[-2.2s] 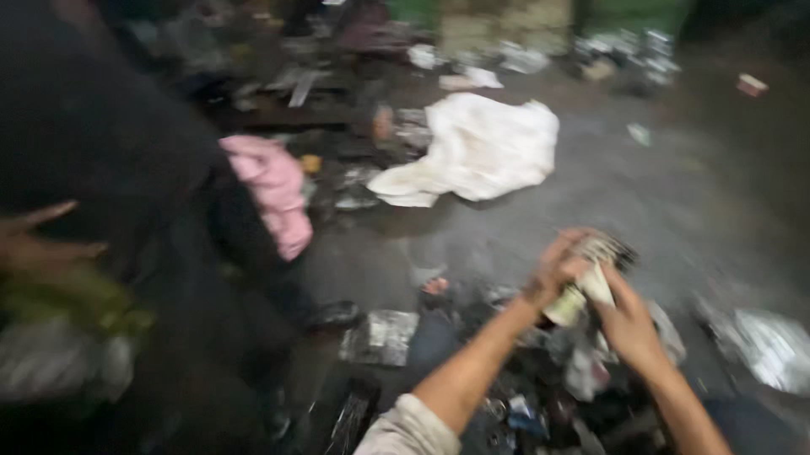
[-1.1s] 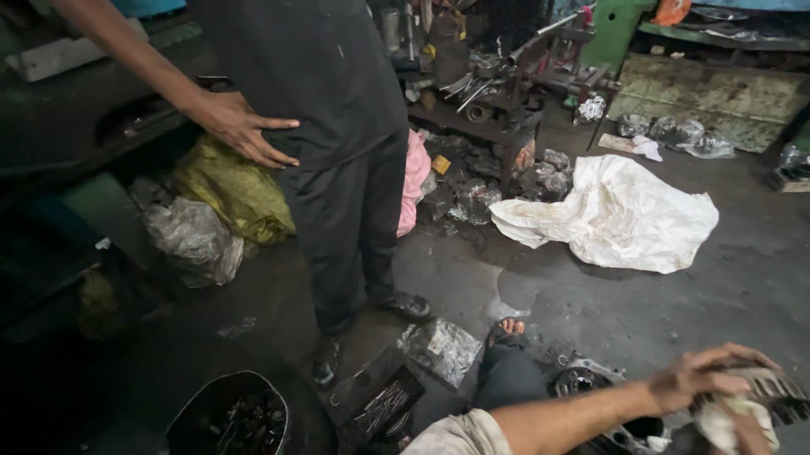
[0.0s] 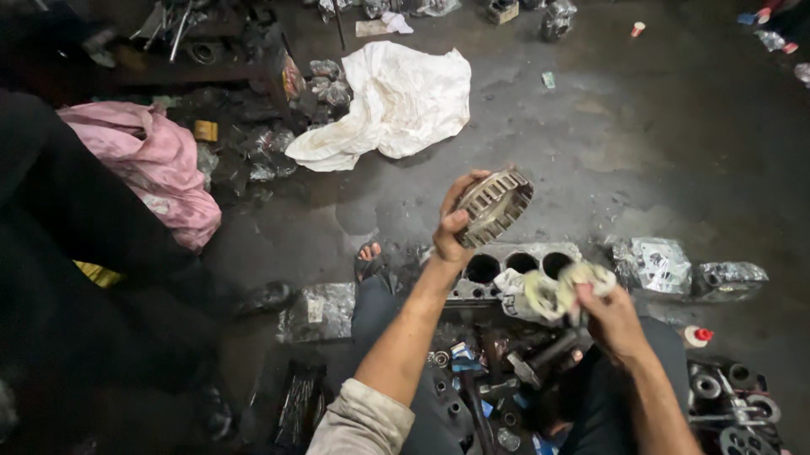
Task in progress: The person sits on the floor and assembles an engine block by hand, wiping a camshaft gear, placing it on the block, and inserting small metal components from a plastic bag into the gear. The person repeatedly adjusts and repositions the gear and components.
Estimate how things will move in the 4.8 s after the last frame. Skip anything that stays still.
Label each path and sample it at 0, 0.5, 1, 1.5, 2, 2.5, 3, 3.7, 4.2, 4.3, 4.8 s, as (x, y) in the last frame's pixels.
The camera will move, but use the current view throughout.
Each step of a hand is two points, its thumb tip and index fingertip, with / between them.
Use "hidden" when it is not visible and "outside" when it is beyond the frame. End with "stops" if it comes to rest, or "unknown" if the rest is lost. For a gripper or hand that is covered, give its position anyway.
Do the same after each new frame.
round toothed metal gear: (495, 209) (509, 216) (519, 211) (502, 204) (512, 205) (507, 214) (509, 211) (510, 212) (504, 215) stops
stained white and pink rag: (551, 291) (520, 308) (531, 263) (522, 281) (520, 247) (519, 256) (498, 246) (522, 231) (472, 322) (497, 303) (511, 290)
left hand: (461, 214)/(482, 171) (483, 222)/(504, 181) (495, 225)/(512, 180) (455, 195)/(497, 177) (471, 198)/(501, 180) (473, 197)/(501, 183) (481, 207)/(501, 176) (488, 207)/(507, 179) (478, 205)/(506, 182) stops
right hand: (576, 281)/(565, 277) (534, 303)/(526, 272) (532, 266)/(522, 232) (532, 257)/(515, 221) (533, 246)/(523, 208) (523, 249)/(507, 214) (506, 265)/(505, 245) (523, 251)/(523, 231) (513, 287)/(513, 264) (530, 273)/(529, 245) (517, 275)/(510, 242)

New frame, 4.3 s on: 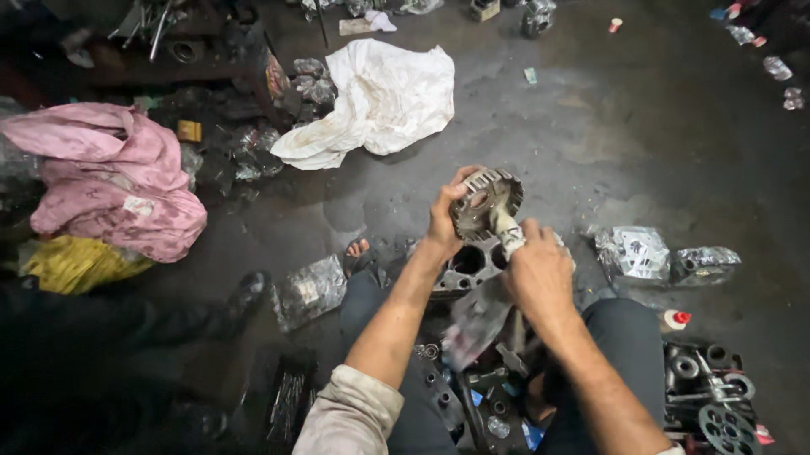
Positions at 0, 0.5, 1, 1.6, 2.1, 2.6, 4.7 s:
round toothed metal gear: (486, 205) (490, 203) (493, 203) (465, 190) (465, 191) (454, 184) hidden
stained white and pink rag: (487, 291) (500, 278) (497, 261) (499, 366) (688, 326) (775, 430) hidden
left hand: (463, 189)/(486, 169) (464, 190)/(489, 171) (478, 200)/(489, 171) (423, 186)/(453, 155) (421, 184)/(449, 154) (425, 179)/(433, 154) (439, 175)/(456, 163)
right hand: (518, 261)/(517, 234) (506, 263)/(498, 231) (528, 252)/(527, 222) (526, 367)/(509, 347) (591, 391)/(579, 358) (693, 389)/(693, 362) (374, 420)/(368, 405)

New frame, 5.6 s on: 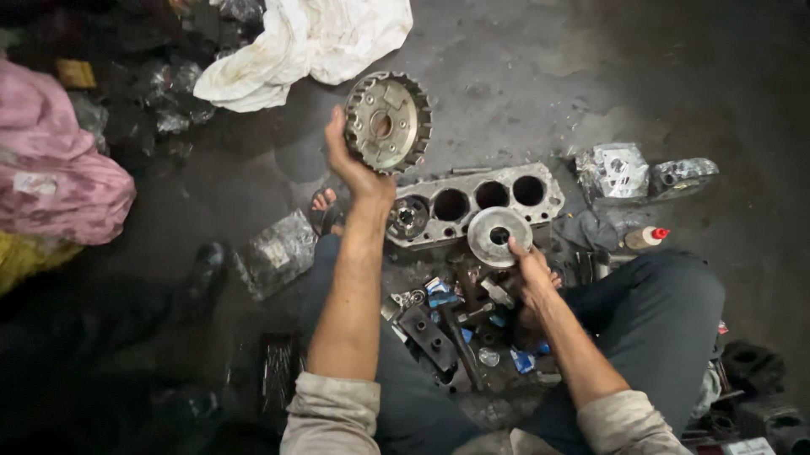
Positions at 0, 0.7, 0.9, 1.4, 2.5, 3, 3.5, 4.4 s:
round toothed metal gear: (386, 123) (386, 117) (386, 113) (443, 163) (467, 204) (454, 203) (447, 207) hidden
silver metal disc with center hole: (499, 236) (471, 208) (468, 211) (468, 211) hidden hidden hidden hidden
small clear plastic bag with red print: hidden hidden hidden hidden hidden outside outside (522, 164)
left hand: (332, 115)/(354, 101) (322, 115)/(359, 92) (315, 108)/(364, 80) (440, 174)/(443, 117) (466, 245)/(487, 189) (459, 232)/(456, 172) (433, 236)/(442, 197) (477, 154)/(502, 157)
right hand: (511, 240)/(509, 235) (485, 234)/(487, 232) (512, 210)/(513, 203) (513, 226)/(513, 212) (507, 231)/(508, 206) (575, 270)/(589, 249) outside (563, 163)/(553, 184)

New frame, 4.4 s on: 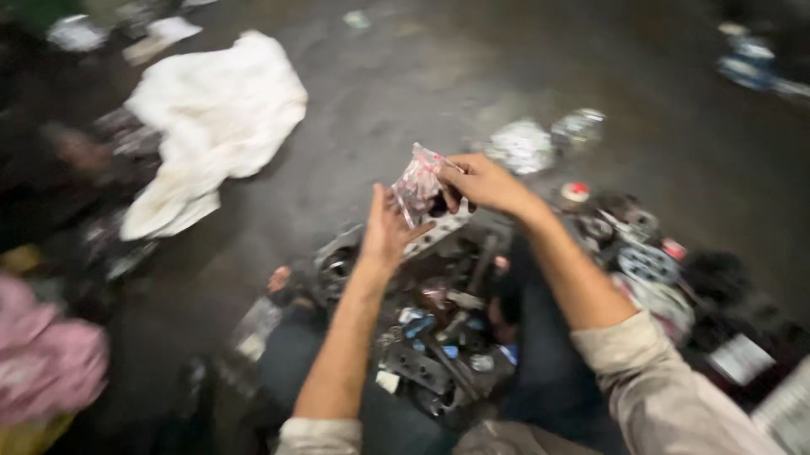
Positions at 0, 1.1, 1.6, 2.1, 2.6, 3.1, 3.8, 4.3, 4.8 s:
small clear plastic bag with red print: (421, 183) (431, 197) (409, 199) (412, 206) (378, 195) (301, 183) (308, 185) (311, 184) (325, 183)
small black ring bushing: hidden hidden hidden hidden (419, 202) (421, 211) (413, 212) (424, 207) (424, 222)
left hand: (381, 190)/(408, 182) (399, 192)/(394, 188) (377, 195)/(390, 196) (376, 198)/(393, 198) (340, 205)/(359, 197) (262, 194)/(277, 181) (269, 194)/(286, 181) (272, 192)/(290, 182) (284, 189)/(302, 183)
right hand: (446, 173)/(449, 191) (451, 178)/(429, 178) (430, 193)/(427, 179) (426, 221)/(417, 201) (427, 208)/(425, 201) (426, 222)/(424, 197) (419, 225)/(411, 202) (429, 207)/(425, 199) (425, 220)/(430, 216)

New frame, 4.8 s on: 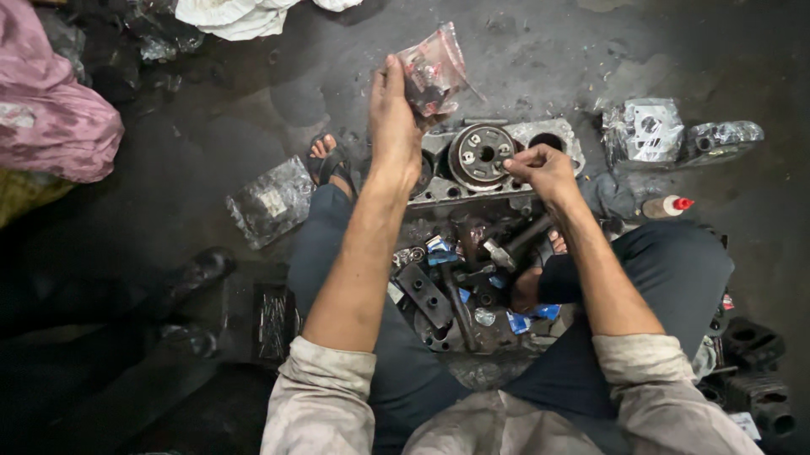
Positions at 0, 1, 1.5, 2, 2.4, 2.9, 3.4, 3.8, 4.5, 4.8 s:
round toothed metal gear: (485, 155) (482, 153) (484, 154) (482, 177) (482, 177) (482, 177) (482, 177) (482, 177) (468, 161) (458, 160)
small clear plastic bag with red print: (433, 73) (452, 80) (466, 89) (470, 109) (463, 110) (498, 140) (484, 125) (390, 67) (404, 76) (412, 80)
small black ring bushing: hidden hidden hidden hidden hidden hidden (501, 140) (518, 129) (474, 144) (462, 141)
left hand: (390, 60)/(411, 61) (411, 61)/(430, 64) (429, 70)/(445, 77) (434, 88)/(453, 95) (425, 95)/(445, 98) (460, 118)/(471, 128) (436, 114)/(454, 117) (345, 65)/(366, 56) (357, 65)/(377, 55) (367, 65)/(391, 59)
right hand: (507, 164)/(513, 162) (500, 162)/(510, 169) (493, 165)/(502, 160) (512, 137)/(517, 124) (500, 151)/(500, 132) (497, 169)/(508, 146) (511, 148)/(518, 138) (534, 133)/(529, 129) (467, 139)/(474, 132) (461, 138)/(466, 132)

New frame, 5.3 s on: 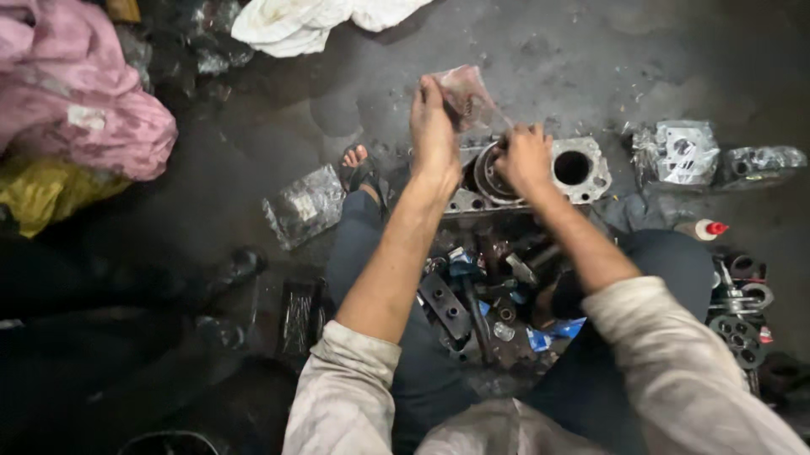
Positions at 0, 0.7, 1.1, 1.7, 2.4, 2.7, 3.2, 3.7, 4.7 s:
round toothed metal gear: (496, 173) (514, 170) (491, 173) (492, 176) (492, 176) (490, 176) (499, 174) (493, 174) (484, 176)
small clear plastic bag with red print: (466, 99) (498, 101) (458, 90) (464, 101) (470, 100) (470, 102) (468, 101) (469, 101) (480, 104)
left hand: (425, 82)/(448, 82) (452, 89)/(474, 88) (416, 79)/(438, 73) (424, 82)/(446, 80) (433, 77)/(456, 74) (434, 79)/(456, 74) (433, 78)/(457, 78) (433, 76)/(457, 79) (445, 77)/(470, 84)
right hand: (504, 159)/(508, 142) (552, 135)/(544, 125) (504, 163)/(490, 142) (506, 159)/(501, 147) (496, 167)/(500, 147) (499, 160)/(498, 145) (505, 151)/(512, 133) (512, 168)/(506, 153) (495, 169)/(494, 141)

